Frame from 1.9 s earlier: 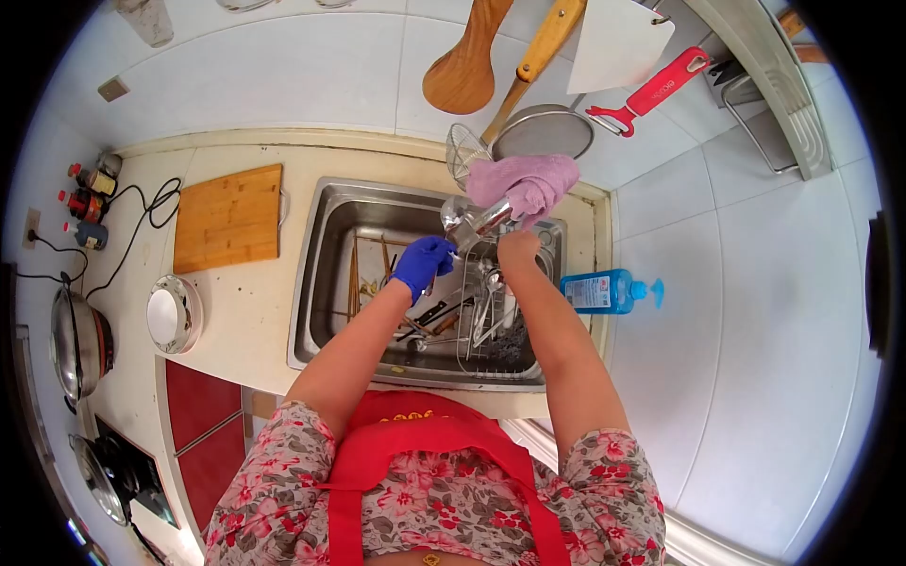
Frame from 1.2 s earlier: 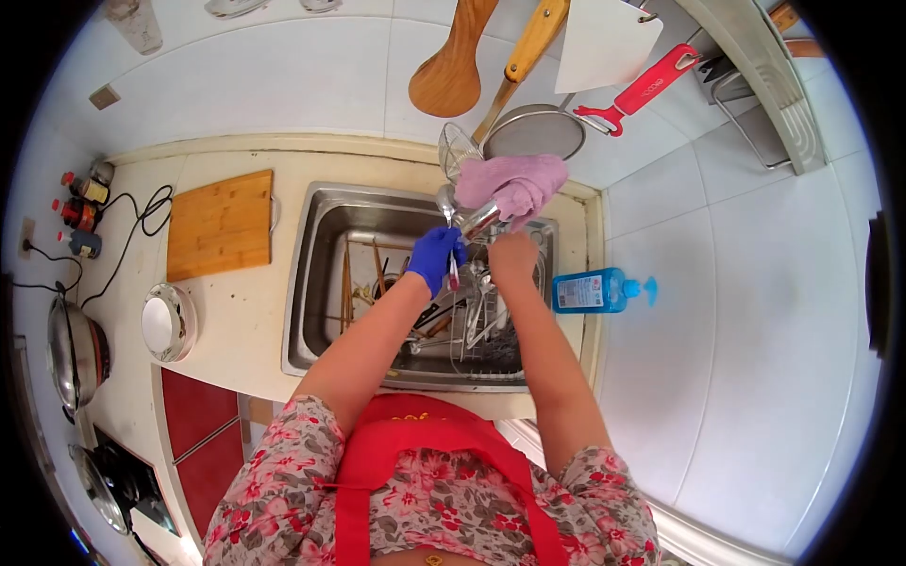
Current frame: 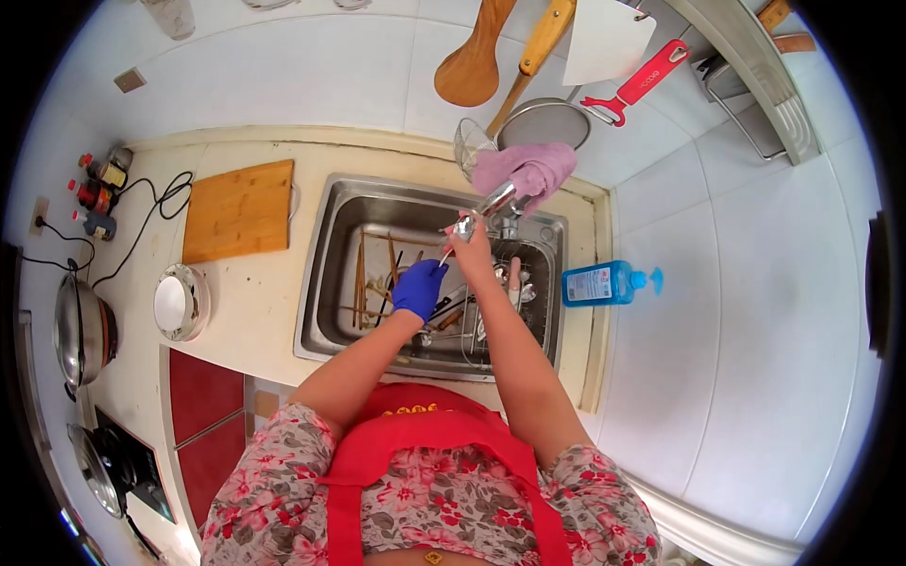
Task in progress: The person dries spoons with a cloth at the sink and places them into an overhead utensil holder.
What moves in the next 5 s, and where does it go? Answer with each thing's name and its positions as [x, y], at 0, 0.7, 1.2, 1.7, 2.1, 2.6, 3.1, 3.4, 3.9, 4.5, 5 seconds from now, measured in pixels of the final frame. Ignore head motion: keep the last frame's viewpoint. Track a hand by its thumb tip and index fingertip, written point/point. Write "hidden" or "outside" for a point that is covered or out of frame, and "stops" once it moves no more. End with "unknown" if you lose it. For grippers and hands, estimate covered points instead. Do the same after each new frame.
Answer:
steel spoon: [454, 242] [453, 245] [472, 233] [454, 242] [457, 248] [463, 245] [458, 250] [458, 239] [461, 239] [466, 249] [498, 299]
left hand: [446, 269]/[438, 271] [438, 264]/[435, 266] [462, 247]/[458, 250] [435, 270]/[431, 271] [450, 263]/[458, 272] [457, 261]/[468, 272] [444, 281]/[439, 282] [430, 275]/[424, 272] [449, 264]/[452, 263] [448, 271]/[446, 273] [443, 258]/[445, 256]
right hand: [458, 227]/[458, 217] [474, 223]/[464, 228] [495, 219]/[491, 214] [477, 218]/[475, 216] [465, 233]/[461, 232] [465, 224]/[457, 218] [476, 219]/[467, 216] [476, 226]/[470, 220] [471, 228]/[471, 218] [465, 249]/[458, 244] [504, 302]/[507, 304]

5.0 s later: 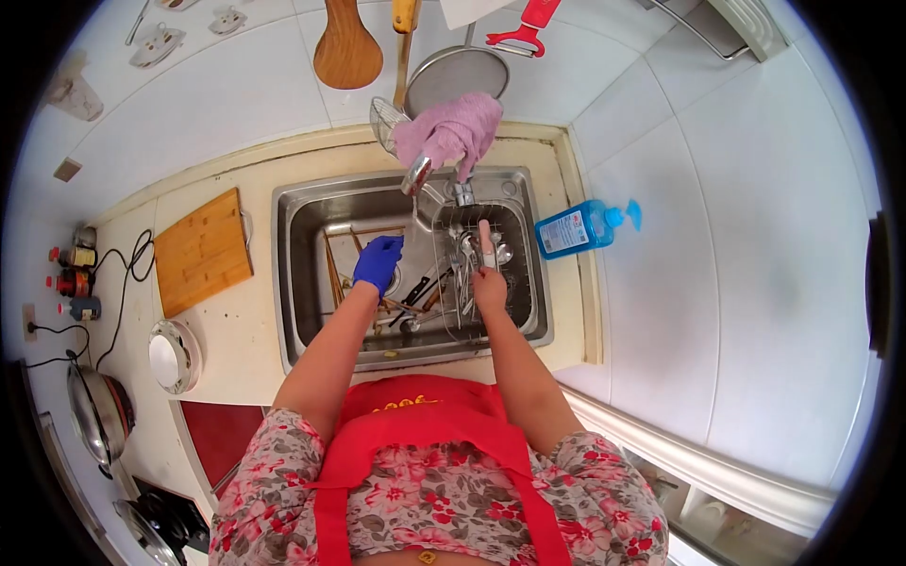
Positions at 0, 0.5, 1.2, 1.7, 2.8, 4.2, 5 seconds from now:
steel spoon: [471, 269] [468, 267] [468, 267] [468, 267] [470, 263] [398, 233] [402, 240]
steel wool scrubber: [499, 299] [507, 292] [494, 249] [391, 298] [430, 298] stops
left hand: [398, 244]/[401, 241] [398, 241]/[404, 236] [384, 243]/[387, 241] [347, 266]/[349, 263] [389, 225]/[397, 225] [402, 207]/[409, 218] [400, 215]/[412, 217]
right hand: [476, 271]/[481, 272] [502, 301]/[511, 303] [508, 251]/[511, 255] [398, 294]/[402, 301] [467, 264]/[474, 274] [481, 258]/[485, 255] [476, 266]/[465, 272]

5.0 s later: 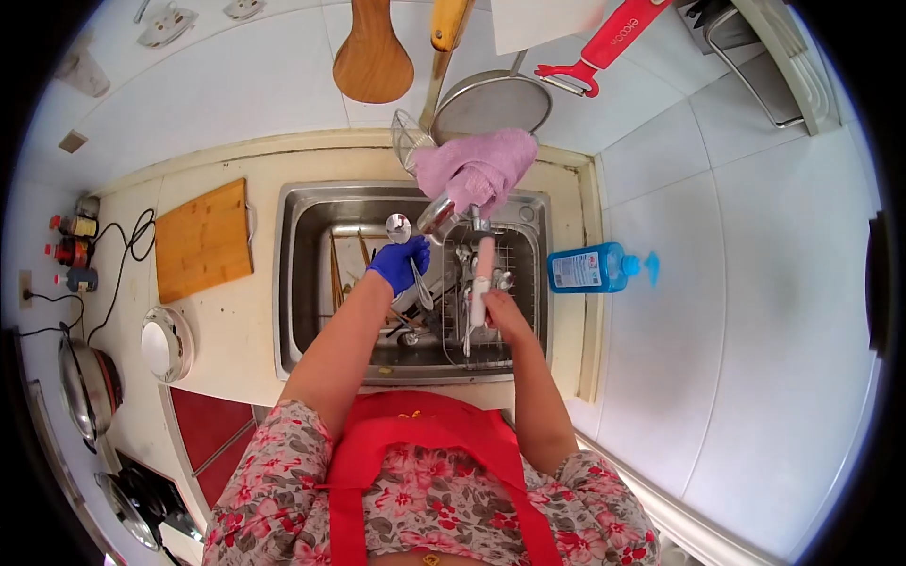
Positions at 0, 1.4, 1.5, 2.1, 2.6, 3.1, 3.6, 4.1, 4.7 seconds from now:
steel spoon: [411, 260] [405, 248] [407, 244] [414, 247] [414, 240] [412, 242] [376, 264] [381, 275] [399, 254]
pink and white knife: [481, 282] [434, 264] stops
steel spoon: hidden [468, 311] [468, 311] [468, 311] [472, 304] [483, 281] [404, 257] [416, 253] [417, 238]
left hand: [412, 234]/[424, 238] [414, 243]/[423, 243] [419, 239]/[428, 238] [418, 238]/[427, 243] [426, 239]/[431, 231] [421, 242]/[429, 237] [391, 264]/[398, 264] [404, 283]/[408, 280] [419, 251]/[427, 250]
right hand: [483, 296]/[472, 301] [466, 282]/[462, 275] [483, 291]/[482, 287] [469, 308]/[487, 306] [467, 313]/[475, 315] [485, 294]/[490, 293] [402, 246]/[399, 232] [419, 232]/[419, 227] [421, 237]/[413, 232]

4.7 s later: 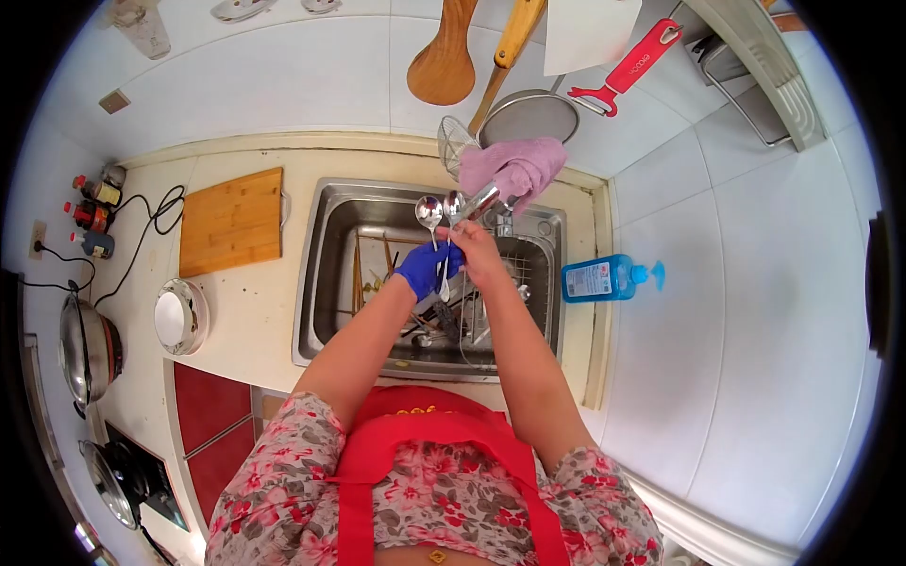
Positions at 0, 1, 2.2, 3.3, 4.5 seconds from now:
steel spoon: [435, 243] [435, 231] [430, 241] [416, 246] [442, 232]
steel spoon: [450, 233] [446, 228] [437, 241] [425, 239] hidden
steel spoon: [484, 271] [484, 271] [465, 265] [444, 245] [454, 231]
left hand: [451, 246]/[458, 245] [454, 232]/[456, 229] [448, 241]/[452, 241] [439, 253]/[441, 256] [458, 232]/[462, 231]
right hand: [455, 231]/[448, 227] [489, 291]/[492, 292] [465, 296]/[468, 302] [441, 229]/[437, 228] [491, 277]/[489, 279]

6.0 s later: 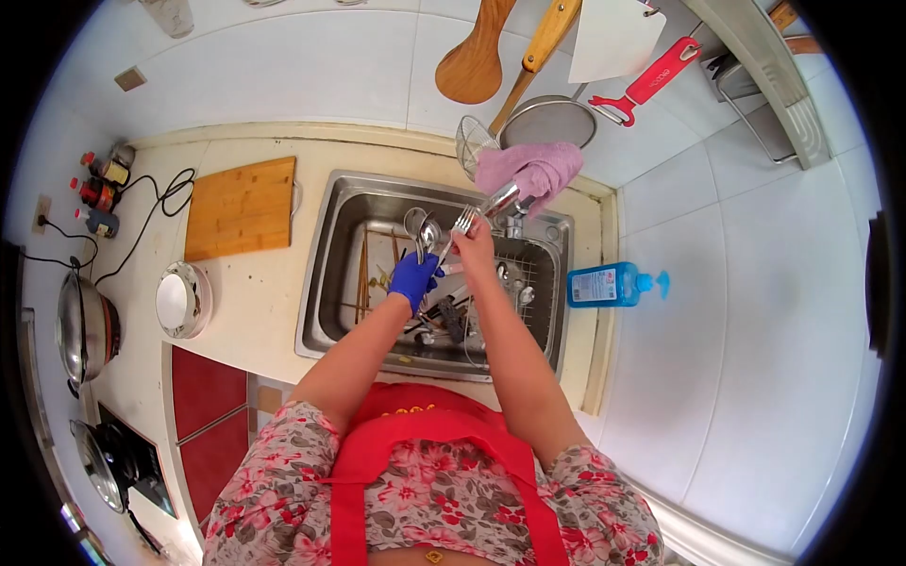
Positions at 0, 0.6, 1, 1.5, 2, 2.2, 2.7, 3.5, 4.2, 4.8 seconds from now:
steel spoon: [420, 248] [446, 243] [463, 228] [458, 230] [450, 226] [453, 233] [434, 258] [432, 265] [436, 251] [448, 234]
steel fork: [454, 238] [458, 243] [467, 225] [471, 218] [461, 217] [461, 217] [442, 241] [442, 253] hidden hidden
small steel spoon: [504, 277] [504, 277] [504, 277] [504, 277] [513, 277] [512, 273] [460, 238] [452, 249] [454, 235] hidden
left hand: [435, 259]/[437, 260] [460, 253]/[467, 257] [473, 234]/[480, 237] [472, 233]/[474, 233] [469, 229]/[471, 225] [471, 234]/[475, 231] [451, 259]/[454, 263] [450, 277]/[450, 277] [451, 262]/[453, 256] [463, 232]/[465, 232]
right hand: [457, 228]/[458, 228] [470, 204]/[469, 201] [481, 214]/[478, 204] [504, 303]/[505, 300] [507, 298]/[511, 298] [508, 282]/[514, 284] [451, 256]/[454, 258] [458, 229]/[457, 226] [454, 236]/[451, 232] [465, 255]/[477, 234]

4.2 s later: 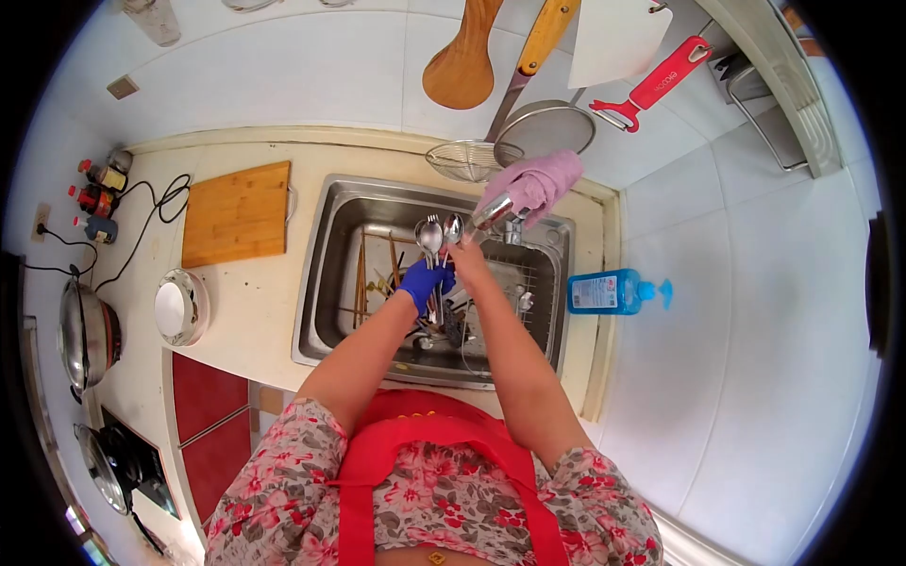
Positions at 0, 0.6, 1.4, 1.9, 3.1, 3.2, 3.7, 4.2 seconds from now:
steel spoon: [432, 259] [444, 242] [433, 255] [440, 267] [437, 261] [439, 261] [424, 243] [402, 275]
slim steel utensil: hidden [521, 299] [519, 309] [462, 276] [462, 255] [464, 252] [434, 233] [417, 259]
left hand: [447, 270]/[449, 264] [459, 239]/[462, 239] [446, 253]/[449, 254] [454, 269]/[456, 268] [448, 267]/[450, 268] [453, 265]/[456, 265] [433, 240]/[439, 248] [412, 271]/[417, 278]
right hand: [450, 243]/[447, 239] [461, 264]/[473, 241] [516, 330]/[518, 333] [460, 272]/[462, 272] [472, 230]/[467, 231] [471, 230]/[468, 232] [466, 243]/[462, 243] [419, 338]/[418, 337]

